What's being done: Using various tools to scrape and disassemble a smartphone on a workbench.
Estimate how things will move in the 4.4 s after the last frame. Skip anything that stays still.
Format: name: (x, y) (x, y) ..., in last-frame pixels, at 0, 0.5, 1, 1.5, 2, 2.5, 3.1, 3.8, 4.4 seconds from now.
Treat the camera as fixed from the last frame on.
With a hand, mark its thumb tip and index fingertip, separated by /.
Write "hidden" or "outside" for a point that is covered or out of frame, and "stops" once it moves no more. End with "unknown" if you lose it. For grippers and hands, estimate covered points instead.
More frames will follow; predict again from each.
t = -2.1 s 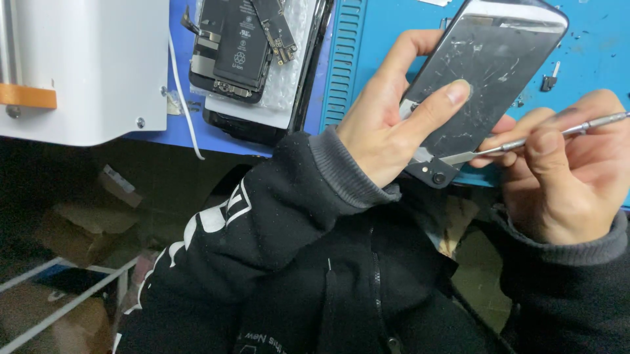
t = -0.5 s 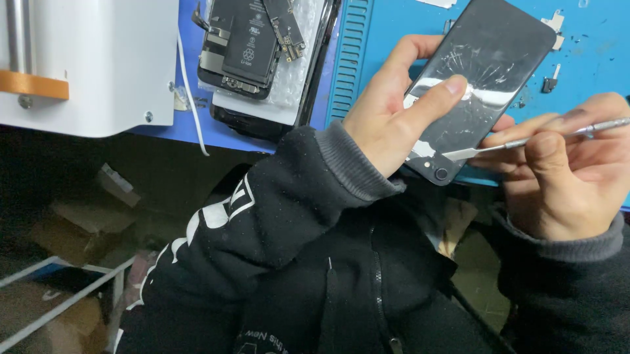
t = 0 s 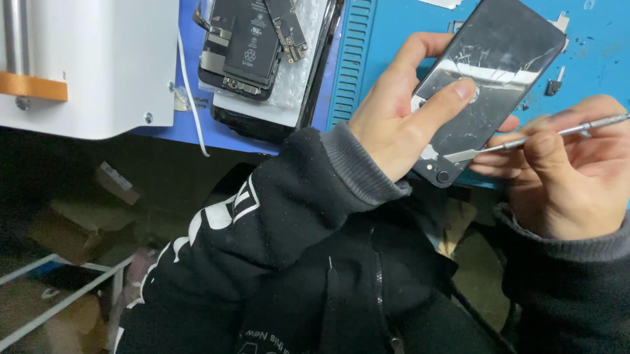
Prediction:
cracked black smartphone housing: (482, 88) (479, 90) (484, 88) (486, 84) (488, 76) (560, 139) (505, 169) (495, 161) (491, 166)
silver metal scraping knife: (541, 138) (542, 136) (539, 137) (539, 139) (539, 137) (607, 119) (596, 136) (564, 159) (568, 170)
left hand: (468, 90)/(471, 59) (465, 86)/(461, 58) (472, 87)/(470, 50) (471, 93)/(468, 56) (470, 92)/(466, 50) (486, 144)/(528, 113) (440, 176)/(450, 191) (443, 175)/(455, 182) (435, 164)/(443, 186)
right hand: (544, 128)/(550, 136) (552, 126)/(548, 140) (549, 128)/(551, 145) (547, 128)/(543, 146) (543, 127)/(546, 146) (563, 114)/(588, 119) (579, 140)/(591, 143) (587, 161)/(550, 172) (590, 173)/(555, 182)

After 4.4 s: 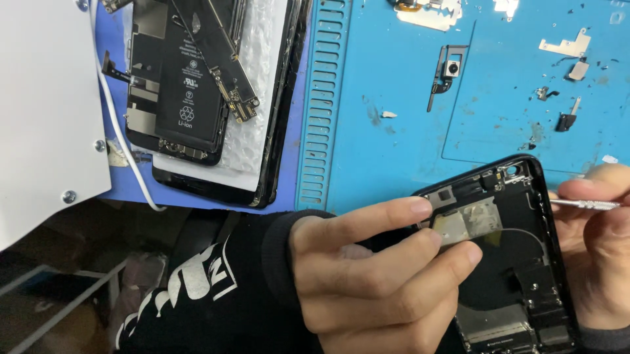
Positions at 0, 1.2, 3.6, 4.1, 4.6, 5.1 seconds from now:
cracked black smartphone housing: (497, 273) (492, 255) (438, 255) (437, 261) stops
silver metal scraping knife: (593, 206) (599, 210) (566, 198) (558, 212) stops
left hand: (422, 259)/(433, 287) (412, 258)/(424, 273) (438, 196)/(446, 198) (437, 200)/(443, 206) (440, 200)/(447, 205) (436, 196)/(450, 199)
right hand: (621, 215)/(575, 217) (624, 228)/(578, 221) (625, 208)/(609, 198) (565, 230)/(527, 195) unknown

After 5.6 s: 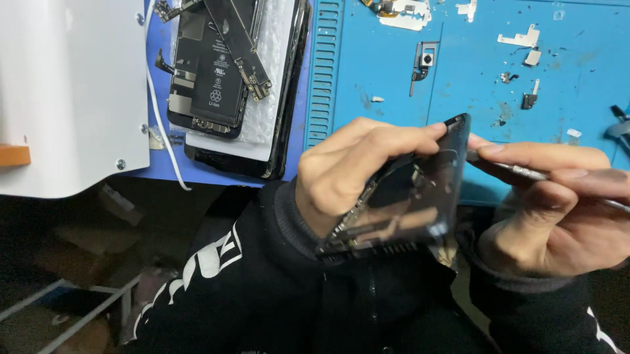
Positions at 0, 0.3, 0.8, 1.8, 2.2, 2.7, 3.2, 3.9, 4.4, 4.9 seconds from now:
cracked black smartphone housing: (408, 192) (382, 153) (382, 125) (367, 109) (393, 161) (418, 186) (417, 221) (427, 240) (413, 199) (433, 204)
silver metal scraping knife: (546, 177) (534, 163) (538, 161) (614, 188) (537, 159) (562, 152) (530, 203) (577, 247) (606, 276) (589, 256)
left hand: (435, 190)/(431, 142) (425, 152)/(419, 129) (427, 157)/(437, 140) (421, 143)/(414, 103) (470, 214)/(460, 170) (440, 236)/(338, 93) (462, 261)/(484, 230) (445, 271)/(471, 255) (440, 229)/(461, 205) (466, 236)/(482, 210)
right hand: (553, 189)/(544, 161) (549, 178)/(541, 153) (555, 174)/(519, 148) outside/(574, 168) (508, 193)/(493, 167) (525, 196)/(502, 171) (504, 242)/(489, 213) (587, 270)/(580, 256) (589, 264)/(561, 260) (546, 230)/(563, 241)

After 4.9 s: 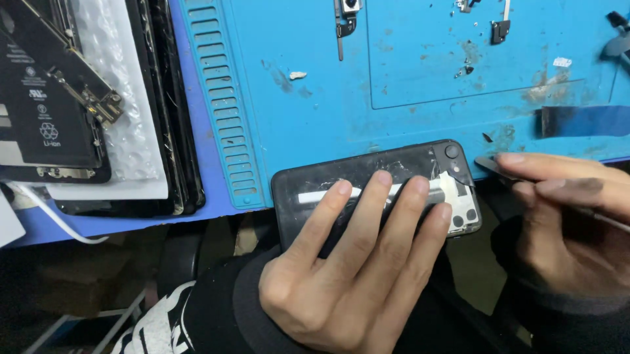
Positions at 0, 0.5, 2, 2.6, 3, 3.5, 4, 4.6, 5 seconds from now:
silver metal scraping knife: (581, 208) (556, 275) (554, 244) (557, 227) (560, 224) (566, 182) (583, 226) (556, 297) (560, 275)
left hand: (420, 238)/(437, 199) (435, 222)/(455, 181) (439, 235)/(454, 178) (439, 232)/(453, 176) (443, 235)/(453, 177) (440, 239)/(448, 178) (436, 225)/(443, 174) (430, 214)/(425, 181) (428, 215)/(430, 183)
right hand: (530, 184)/(549, 195) (541, 247)/(508, 220) (528, 214)/(498, 171) (545, 204)/(504, 171) (542, 199)/(505, 163) (570, 176)/(510, 148) (591, 195)/(549, 168) (498, 240)/(503, 218) (477, 201)/(512, 192)

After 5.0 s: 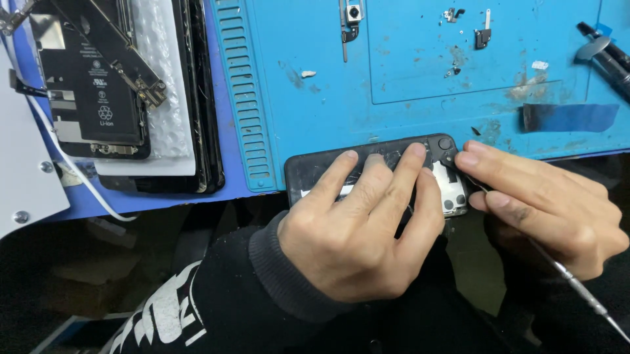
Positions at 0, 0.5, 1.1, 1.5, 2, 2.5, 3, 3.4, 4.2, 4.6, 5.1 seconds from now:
cracked black smartphone housing: (375, 187) (375, 183) (382, 176) (384, 178) (389, 178) (394, 177) (395, 177) (391, 184) (384, 193) (367, 101) (397, 161)
silver metal scraping knife: (546, 258) (564, 186) (566, 112) (561, 98) (564, 100) (575, 135) (569, 163) (563, 166) (584, 169) (602, 156) (570, 136)
left hand: (420, 196)/(422, 167) (416, 202)/(422, 163) (426, 190)/(425, 149) (421, 191)/(432, 141) (421, 185)/(451, 131) (420, 173)/(452, 126) (422, 164)/(451, 128) (418, 180)/(444, 138) (407, 200)/(437, 146) (367, 116)/(375, 82) (393, 153)/(393, 79)
right hand: (471, 193)/(500, 180) (490, 163)/(483, 154) (513, 112)/(520, 115) (510, 103)/(526, 106) (509, 102)/(526, 107) (540, 132)/(541, 136) (508, 143)/(535, 151) (505, 144)/(530, 150) (576, 167)/(558, 168) (558, 141)/(570, 147) (541, 126)/(549, 124)

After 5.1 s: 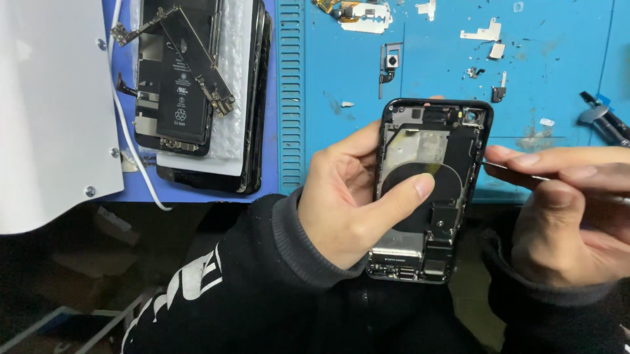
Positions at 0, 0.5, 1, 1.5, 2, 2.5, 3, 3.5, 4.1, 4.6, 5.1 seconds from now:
cracked black smartphone housing: (427, 191) (432, 195) (430, 193) (433, 196) (429, 197) (431, 199) (433, 193) (433, 193) (434, 206) (437, 203) (426, 204)
silver metal scraping knife: (576, 188) (568, 173) (562, 185) hidden hidden hidden hidden hidden hidden hidden hidden
left hand: (425, 184)/(429, 123) (433, 192)/(425, 106) (431, 191)/(425, 107) (431, 197)/(425, 99) (426, 197)/(414, 114) (426, 197)/(419, 124) (429, 197)/(420, 124) (425, 197)/(422, 120) (427, 205)/(424, 121) (428, 207)/(427, 124) (422, 203)/(421, 120)
right hand: (552, 177)/(559, 176) (590, 180)/(570, 148) (553, 187)/(550, 186) (555, 205)/(547, 193) (556, 182)/(525, 170) (546, 184)/(510, 175) (541, 187)/(499, 174) (533, 186)/(475, 184) (518, 192)/(459, 193) (511, 190)/(452, 203) (559, 226)/(532, 208)

